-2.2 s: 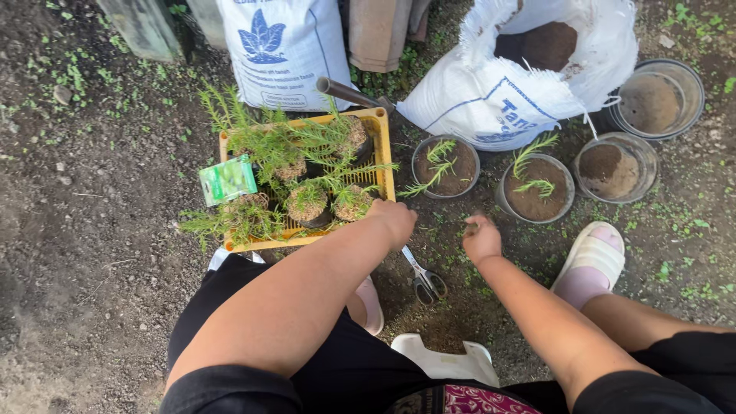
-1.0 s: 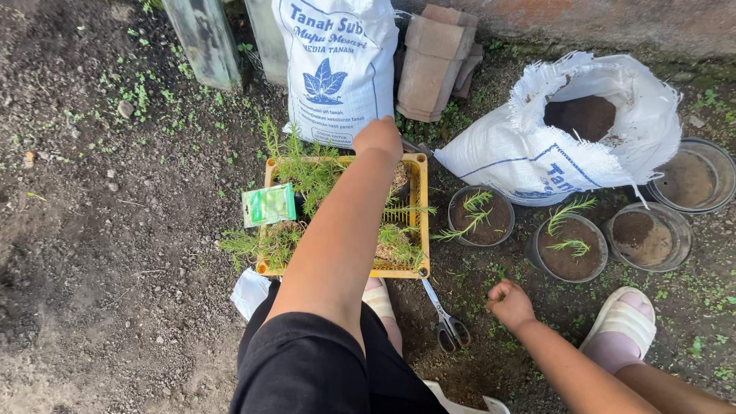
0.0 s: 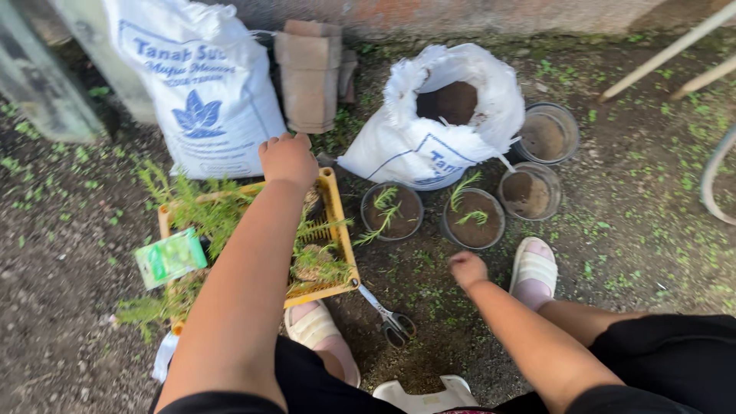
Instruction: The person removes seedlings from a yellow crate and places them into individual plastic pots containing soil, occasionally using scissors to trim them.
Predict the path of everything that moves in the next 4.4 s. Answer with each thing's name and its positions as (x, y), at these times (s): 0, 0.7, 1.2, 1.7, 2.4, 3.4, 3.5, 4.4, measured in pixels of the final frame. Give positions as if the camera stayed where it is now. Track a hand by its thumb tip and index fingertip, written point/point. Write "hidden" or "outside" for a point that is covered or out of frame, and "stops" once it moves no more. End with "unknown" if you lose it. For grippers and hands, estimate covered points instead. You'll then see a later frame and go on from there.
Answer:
grey plastic pot with soil residue: (529, 192) (529, 192) (542, 201) (543, 219) (438, 273) (454, 261) stops
grey plastic pot: (545, 133) (545, 133) (545, 133) (545, 133) (545, 133) (545, 133) (545, 134) (574, 103)
left hand: (305, 156)/(302, 148) (330, 164)/(328, 160) (366, 153)/(365, 146) (367, 154)/(365, 145) (381, 168)/(377, 159) (442, 245)/(436, 236) (442, 246)/(435, 237) (441, 241)/(431, 233)
right hand: (448, 263)/(447, 263) (541, 208)/(543, 215) (565, 213)/(569, 209) (566, 228)/(574, 215) (462, 270)/(457, 246) (543, 160)/(554, 171) (543, 160)/(554, 171) (584, 131)/(582, 135)

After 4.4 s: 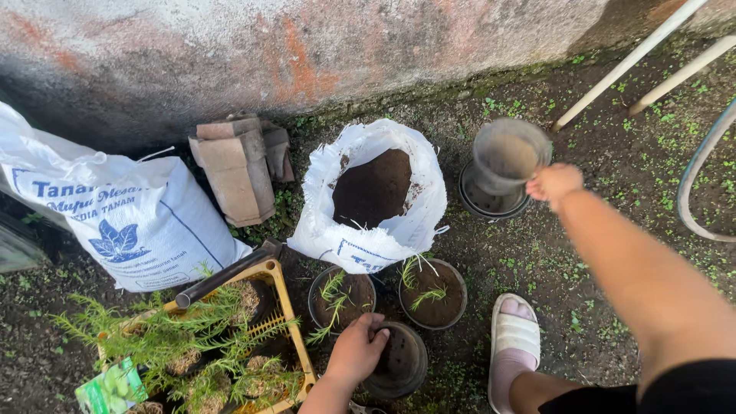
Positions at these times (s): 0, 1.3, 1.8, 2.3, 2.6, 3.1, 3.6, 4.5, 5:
grey plastic pot with soil residue: (398, 359) (391, 363) (396, 343) (399, 336) (409, 342) (404, 289) (401, 300) (493, 239) (524, 235)
grey plastic pot: (511, 155) (478, 250) stops
left hand: (386, 332)/(378, 319) (377, 333)/(368, 317) (384, 355)/(375, 333) (381, 360)/(370, 339) (362, 328)/(355, 312) (345, 330)/(355, 299) (378, 327)/(398, 311) (400, 299)/(402, 288) (370, 302)/(375, 289)
right hand: (535, 172)/(533, 176) (507, 259)/(533, 264) (414, 358)/(438, 357) (417, 328)/(438, 332) (426, 330)/(432, 329) (446, 283)/(451, 287) (449, 299)/(456, 298) (545, 249)/(528, 205) (514, 242)/(558, 203)

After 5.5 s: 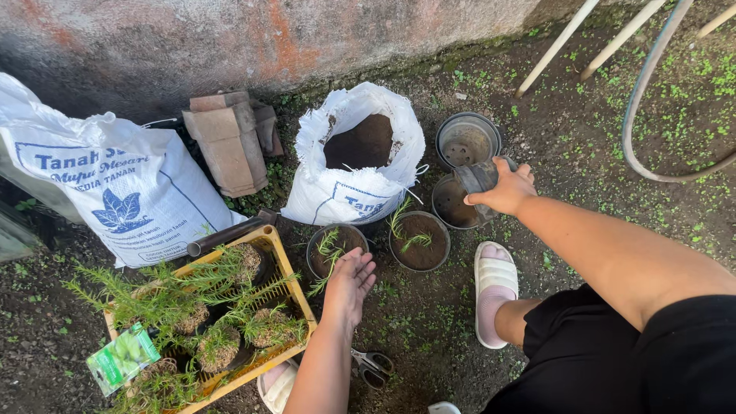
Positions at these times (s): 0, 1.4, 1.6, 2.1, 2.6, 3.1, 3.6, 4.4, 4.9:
grey plastic pot with soil residue: (484, 184) (481, 182) (481, 182) (473, 184) (471, 180) (489, 123) (366, 128) (352, 153) (356, 146)
left hand: (355, 258)/(360, 250) (358, 260)/(363, 251) (358, 260)/(363, 252) (358, 259)/(363, 250) (358, 258)/(362, 250) (345, 234)/(346, 228) (352, 197)/(325, 200) (313, 210)/(312, 212) (313, 217)/(326, 214)
right hand: (468, 205)/(499, 158) (467, 206)/(499, 155) (466, 208)/(497, 154) (463, 214)/(488, 157) (465, 217)/(478, 160) (493, 119)/(532, 107) (371, 158)/(389, 88) (362, 176)/(347, 133) (362, 179)/(359, 126)

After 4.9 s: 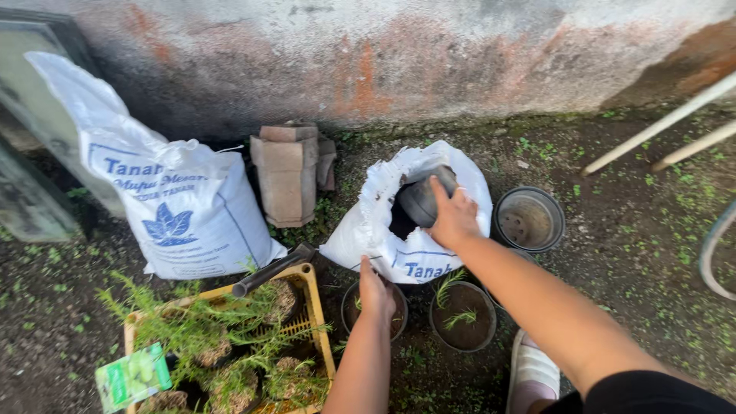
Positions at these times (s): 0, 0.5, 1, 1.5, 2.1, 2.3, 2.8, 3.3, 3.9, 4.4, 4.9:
grey plastic pot with soil residue: (424, 198) (414, 208) (404, 196) (402, 197) (414, 202) (424, 194) (419, 208) (412, 216) (417, 213) (416, 219) (416, 220)
left hand: (363, 258)/(373, 255) (363, 253)/(377, 252) (363, 252)/(380, 254) (358, 249)/(373, 248) (360, 249)/(375, 248) (361, 249)/(377, 248) (364, 248)/(383, 247) (368, 246)/(368, 255) (364, 247)/(380, 250) (370, 248)/(361, 261) (376, 246)/(358, 260)
right hand: (424, 233)/(433, 180) (418, 222)/(411, 185) (400, 229)/(395, 195) (398, 230)/(393, 201) (409, 241)/(406, 195) (421, 229)/(425, 181) (418, 231)/(417, 191) (408, 233)/(406, 199) (418, 237)/(411, 199) (414, 235)/(409, 206) (420, 226)/(410, 211)

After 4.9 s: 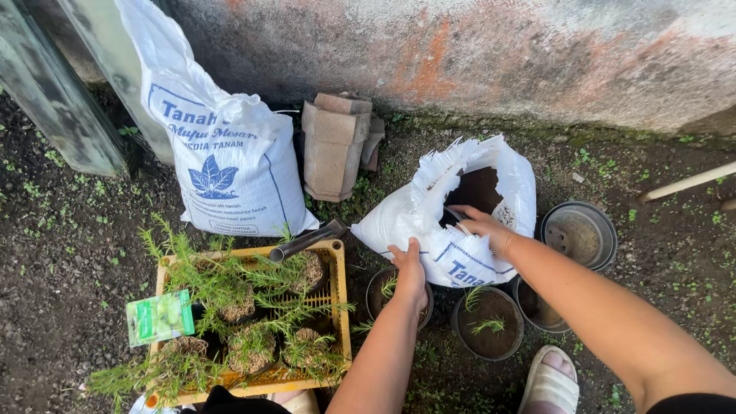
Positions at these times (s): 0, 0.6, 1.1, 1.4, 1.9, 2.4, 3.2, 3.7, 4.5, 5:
grey plastic pot with soil residue: (455, 217) (479, 196) (495, 187) (497, 186) (546, 189) (652, 265) (628, 295) (616, 290) (605, 287) (602, 292)
open white soil sack: (451, 214) (444, 216) (437, 217) (438, 219) (448, 216) (469, 207) (468, 213) (468, 207) (486, 206) (514, 196)
left hand: (411, 237)/(388, 248) (415, 235)/(389, 243) (415, 234)/(389, 239) (414, 235)/(388, 237) (436, 200)/(417, 200) (441, 202)/(424, 187) (460, 183)/(442, 177) (443, 155)/(429, 143) (494, 213)/(492, 182) (547, 213)/(554, 204)
right hand: (459, 224)/(449, 207) (503, 196)/(499, 188) (532, 186)/(501, 188) (539, 187)/(498, 190) (597, 194)/(546, 188) (711, 284)/(658, 254) (670, 309)/(636, 294) (657, 305)/(622, 291) (650, 306)/(611, 291) (646, 312)/(614, 294)

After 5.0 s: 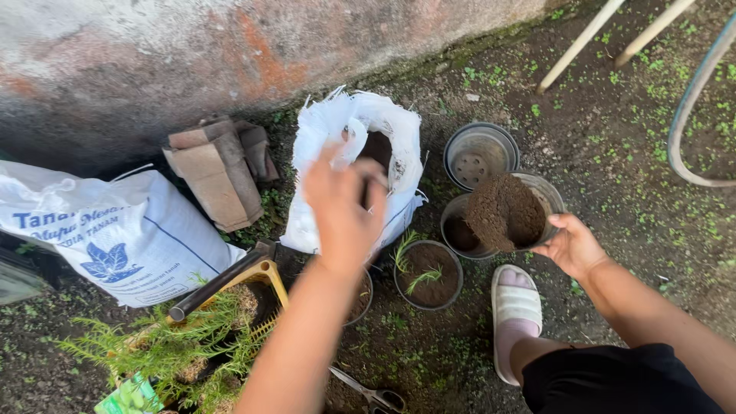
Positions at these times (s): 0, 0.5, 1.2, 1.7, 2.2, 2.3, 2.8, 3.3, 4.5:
left hand: (376, 183)/(375, 174) (455, 226)/(446, 204) (448, 232)/(441, 217) (458, 226)/(450, 211) (471, 223)/(459, 204) (472, 224)/(460, 204) (462, 225)/(453, 209) (457, 226)/(449, 209) (448, 225)/(440, 210)
right hand: (554, 216)/(529, 209) (552, 216)/(549, 196) (541, 221)/(558, 199) (522, 226)/(550, 193) (511, 233)/(546, 194) (510, 234)/(545, 194) (504, 237)/(540, 195) (498, 235)/(535, 192) (494, 234)/(529, 188)

